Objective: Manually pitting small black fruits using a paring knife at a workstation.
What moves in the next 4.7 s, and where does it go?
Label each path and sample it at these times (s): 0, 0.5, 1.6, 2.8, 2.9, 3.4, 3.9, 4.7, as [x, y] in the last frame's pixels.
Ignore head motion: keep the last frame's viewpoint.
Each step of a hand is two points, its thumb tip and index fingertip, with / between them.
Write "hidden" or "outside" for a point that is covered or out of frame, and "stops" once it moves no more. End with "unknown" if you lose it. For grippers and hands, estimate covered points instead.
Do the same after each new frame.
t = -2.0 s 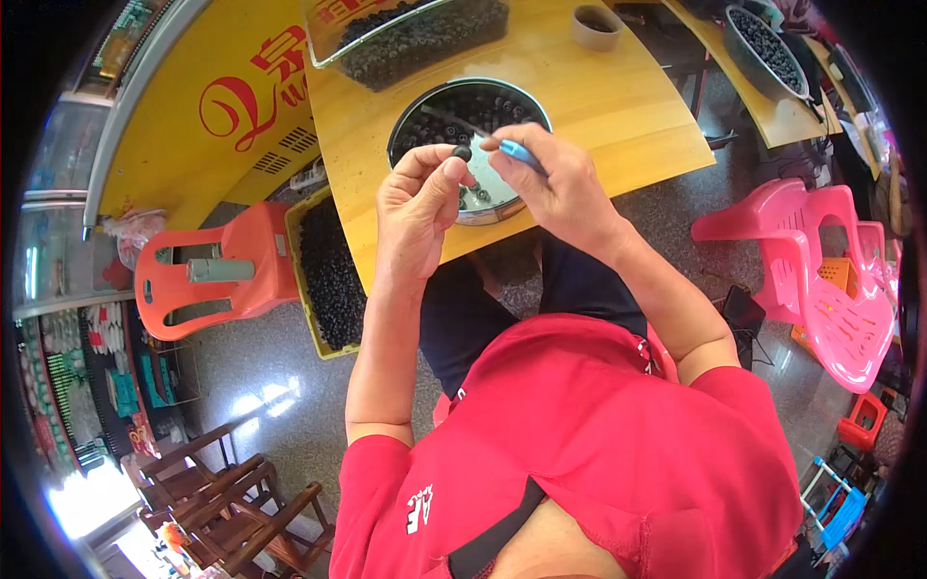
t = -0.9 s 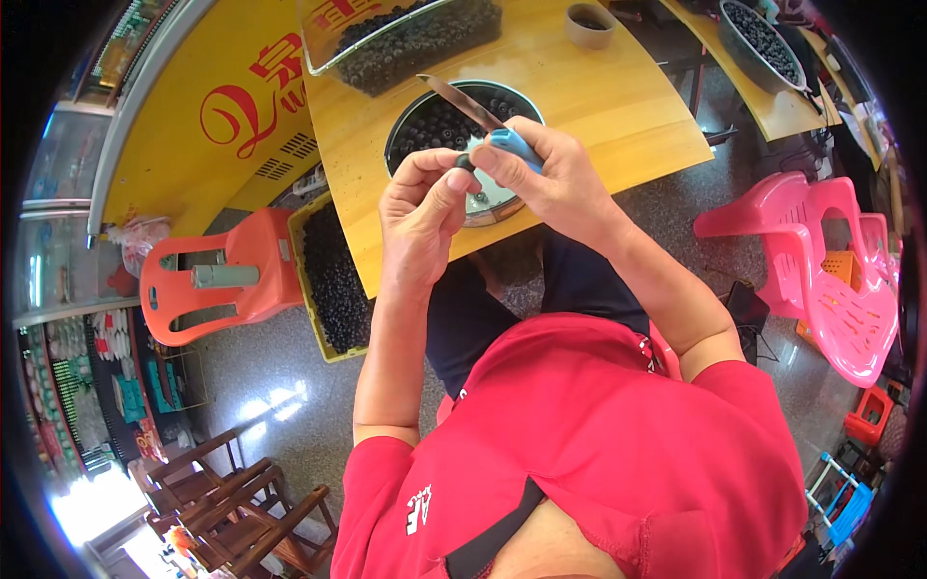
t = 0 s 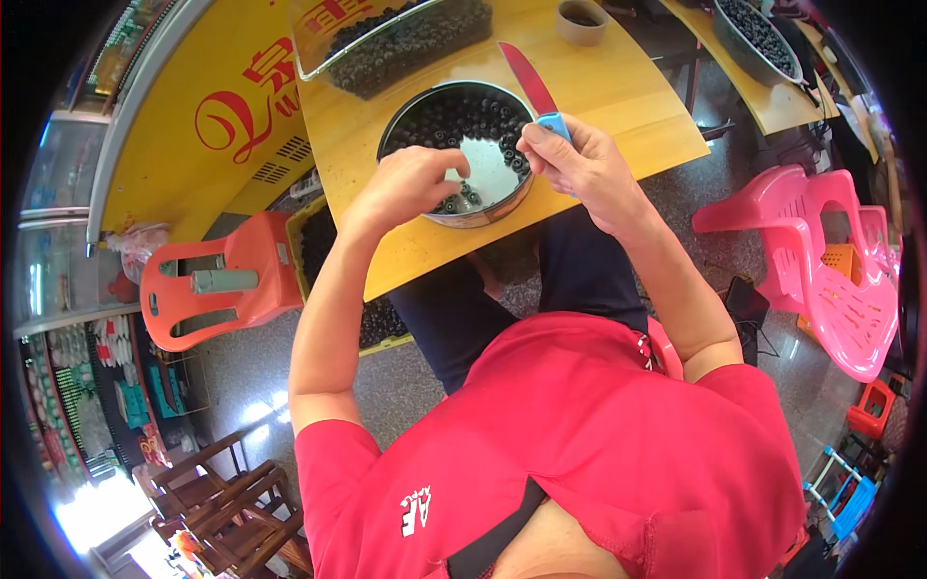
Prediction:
paring knife with blue handle: [545, 107] [524, 114] [494, 117] [496, 134] [503, 127] [493, 139] [469, 178] [471, 136]
small black fruit: hidden [471, 151] [468, 169] [471, 182] [468, 181] [463, 179] [453, 182] [446, 188]
left hand: [456, 185]/[457, 170] [471, 161]/[460, 147] [471, 179]/[467, 164] [478, 194]/[467, 177] [479, 192]/[467, 175] [461, 190]/[459, 179] [449, 187]/[446, 175] [446, 201]/[437, 182]
right hand: [532, 132]/[524, 147] [511, 138]/[503, 147] [478, 161]/[478, 152] [483, 175]/[482, 178] [489, 168]/[486, 175] [486, 174]/[485, 176] [494, 182]/[492, 169] [458, 174]/[457, 184]

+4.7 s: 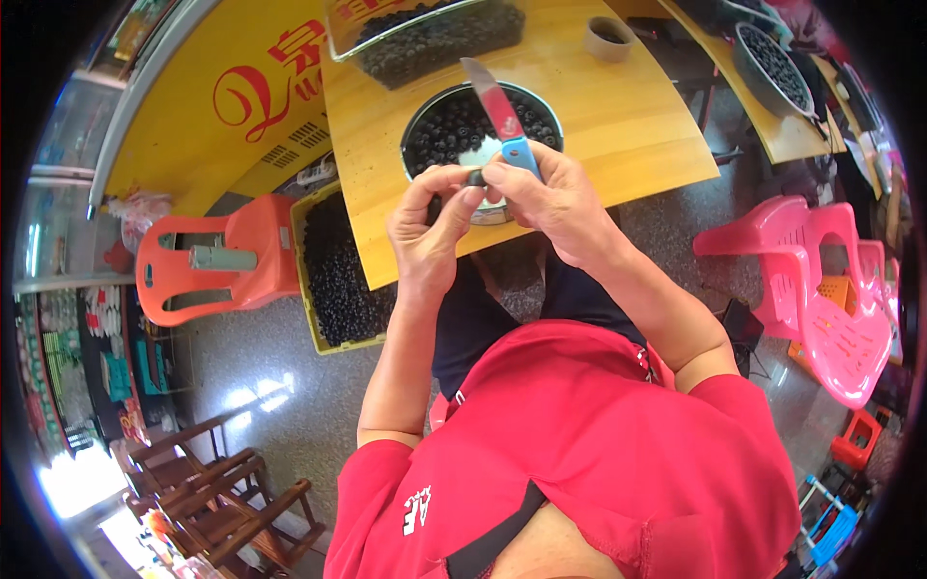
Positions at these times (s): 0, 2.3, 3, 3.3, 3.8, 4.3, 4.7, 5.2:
paring knife with blue handle: [508, 130] [622, 111] [656, 125] [651, 129] [644, 129] [531, 94] [522, 88] [491, 133]
small black fruit: [477, 178] [331, 304] hidden hidden hidden hidden hidden hidden
left hand: [473, 191]/[467, 172] [313, 294]/[318, 290] [387, 203]/[395, 191] [492, 195]/[495, 185] [485, 140]/[491, 129] [478, 135]/[483, 124] [477, 146]/[481, 128] [480, 152]/[480, 140]
right hand: [493, 164]/[488, 175] [607, 119]/[598, 129] [635, 131]/[628, 137] [633, 136]/[624, 142] [627, 136]/[620, 144] [509, 133]/[508, 126] [506, 123]/[502, 136] [509, 149]/[515, 142]

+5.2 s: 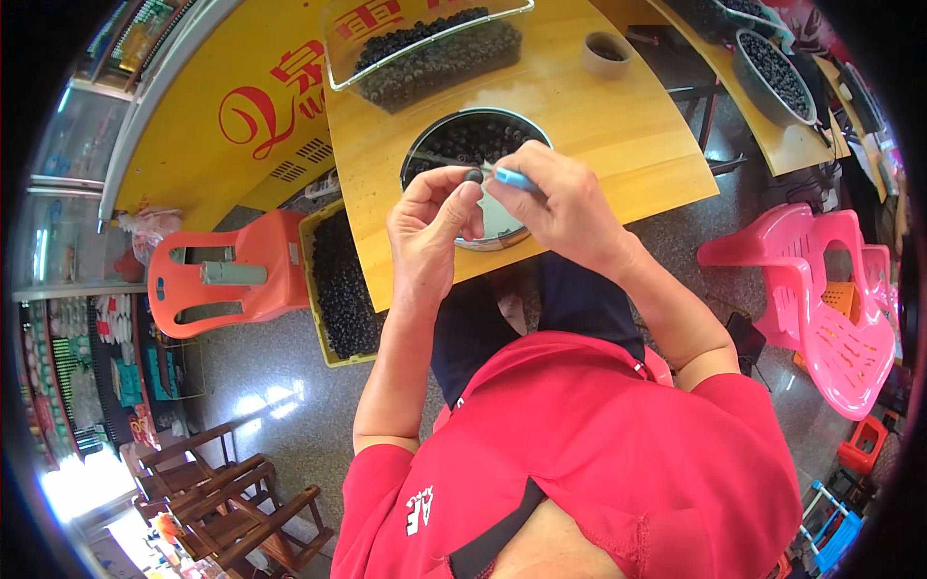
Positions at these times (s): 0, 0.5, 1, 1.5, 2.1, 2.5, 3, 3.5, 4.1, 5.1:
paring knife with blue handle: [482, 169] [485, 181] [503, 148] [484, 168] [479, 192] [480, 193] [531, 144] [552, 145] [530, 138] [519, 154]
small black fruit: [474, 177] [470, 183] [478, 184] [463, 188] [465, 187] [465, 187] [391, 194] hidden hidden hidden
small black fruit: hidden hidden hidden hidden hidden hidden hidden hidden [488, 157] [498, 191]
left hand: [471, 188]/[472, 175] [471, 189]/[469, 181] [476, 197]/[475, 181] [461, 199]/[460, 185] [459, 199]/[461, 183] [460, 200]/[463, 185] [373, 185]/[395, 177] [469, 212]/[466, 199] [477, 153]/[485, 144] [495, 203]/[496, 187]
right hand: [499, 185]/[506, 177] [508, 191]/[511, 173] [496, 181]/[498, 186] [487, 191]/[493, 191] [504, 201]/[504, 187] [505, 200]/[505, 186] [538, 159]/[546, 151] [552, 157]/[563, 155] [510, 174]/[512, 162] [512, 191]/[511, 189]

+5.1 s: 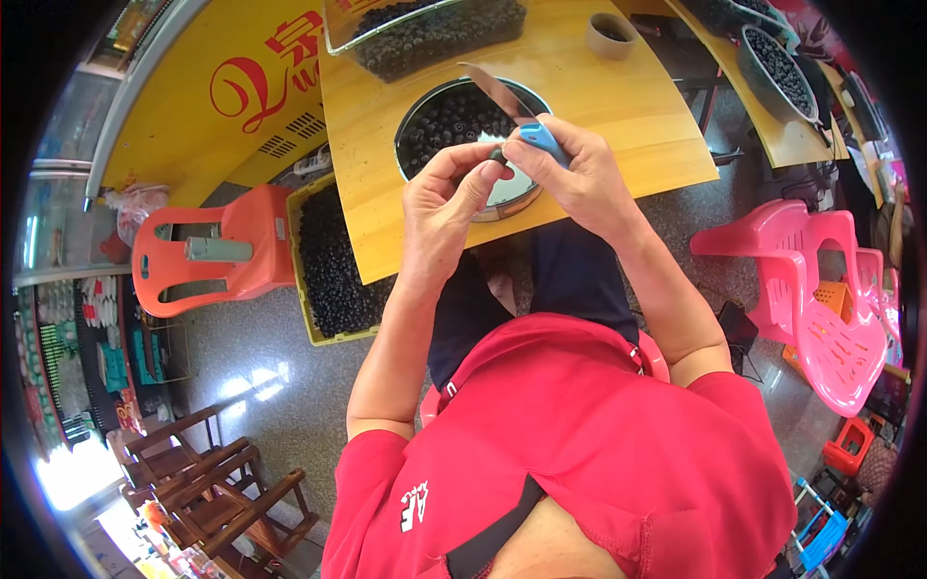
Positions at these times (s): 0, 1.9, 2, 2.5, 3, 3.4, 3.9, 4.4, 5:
paring knife with blue handle: [523, 119] [554, 101] [561, 103] [566, 110] [534, 112] [536, 105] [507, 141] [498, 154] [516, 118]
small black fruit: [498, 155] [423, 138] hidden hidden hidden hidden hidden hidden hidden
small black fruit: hidden hidden hidden hidden [504, 140] [502, 148] [486, 148] [485, 148] [482, 160]
left hand: [495, 167]/[496, 152] [411, 124]/[429, 127] [416, 117]/[430, 122] [462, 189]/[462, 175] [506, 157]/[493, 137] [500, 156]/[495, 144] [479, 156]/[480, 149] [478, 159]/[474, 152] [476, 171]/[470, 153]
right hand: [514, 154]/[513, 155] [541, 123]/[528, 136] [546, 124]/[535, 133] [555, 130]/[544, 141] [517, 143]/[512, 148] [517, 138]/[512, 147] [516, 162]/[521, 146] [519, 166]/[519, 147] [504, 148]/[495, 160]

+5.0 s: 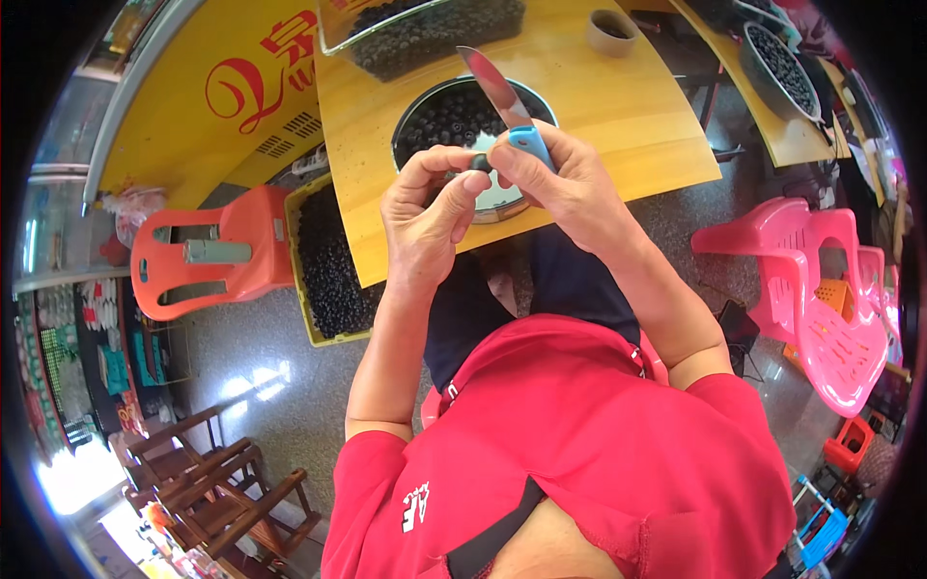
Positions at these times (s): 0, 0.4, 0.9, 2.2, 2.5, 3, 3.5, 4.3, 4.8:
paring knife with blue handle: [516, 120] [599, 86] [631, 94] [616, 103] [519, 119] [497, 131] [493, 136] [491, 154] [473, 192]
small black fruit: [481, 164] [320, 233] hidden hidden hidden hidden hidden hidden hidden
small black fruit: hidden hidden hidden [474, 138] [481, 159] [471, 175] stops
left hand: [474, 175]/[468, 156] [310, 243]/[322, 230] [302, 277]/[308, 270] [473, 148]/[477, 132] [478, 168]/[476, 151] [470, 187]/[470, 169] [462, 194]/[465, 179] stops
right hand: [503, 151]/[494, 163] [582, 108]/[568, 114] [619, 105]/[617, 115] [599, 112]/[593, 120] [501, 156]/[502, 154] [484, 162]/[482, 167] [484, 174]/[480, 178] [490, 183]/[498, 180] [497, 198]/[503, 184]

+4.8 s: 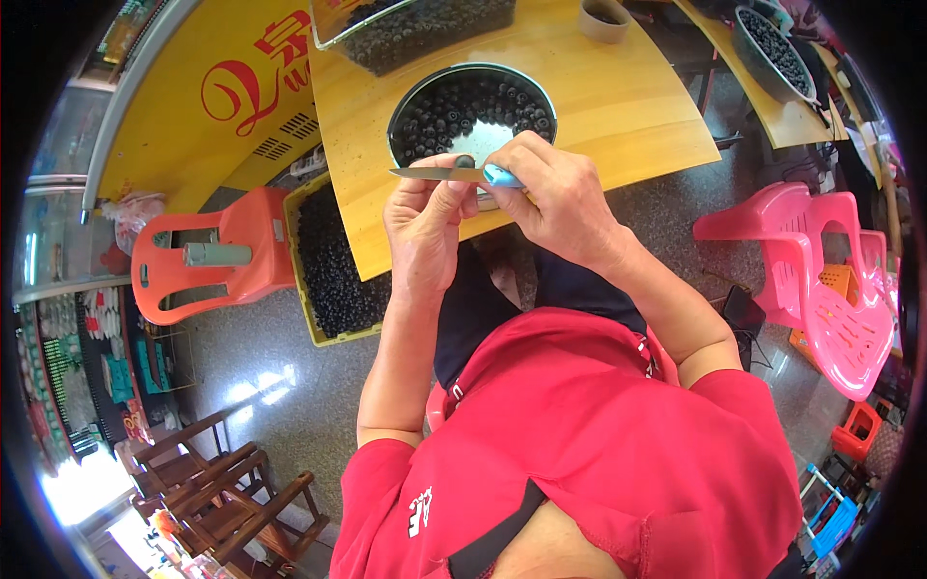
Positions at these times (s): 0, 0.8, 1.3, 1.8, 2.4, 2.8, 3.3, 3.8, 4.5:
paring knife with blue handle: [471, 175] [472, 168] [558, 94] [599, 85] [626, 86] [629, 86] [628, 85] [627, 84] [610, 92]
small black fruit: [463, 164] [460, 162] [321, 219] hidden hidden hidden hidden hidden hidden
left hand: [456, 179]/[459, 158] [454, 178]/[454, 164] [327, 232]/[320, 219] [324, 257]/[314, 254] [453, 168]/[457, 160] [494, 190]/[490, 183] [477, 155]/[476, 154] [473, 188]/[469, 178] [508, 76]/[508, 69]
right hand: [495, 181]/[501, 167] [496, 176]/[499, 160] [550, 104]/[558, 98] [592, 93]/[597, 97] [610, 95]/[602, 98] [613, 95]/[605, 99] [612, 94]/[603, 100] [611, 93]/[604, 97] [603, 98]/[600, 109]

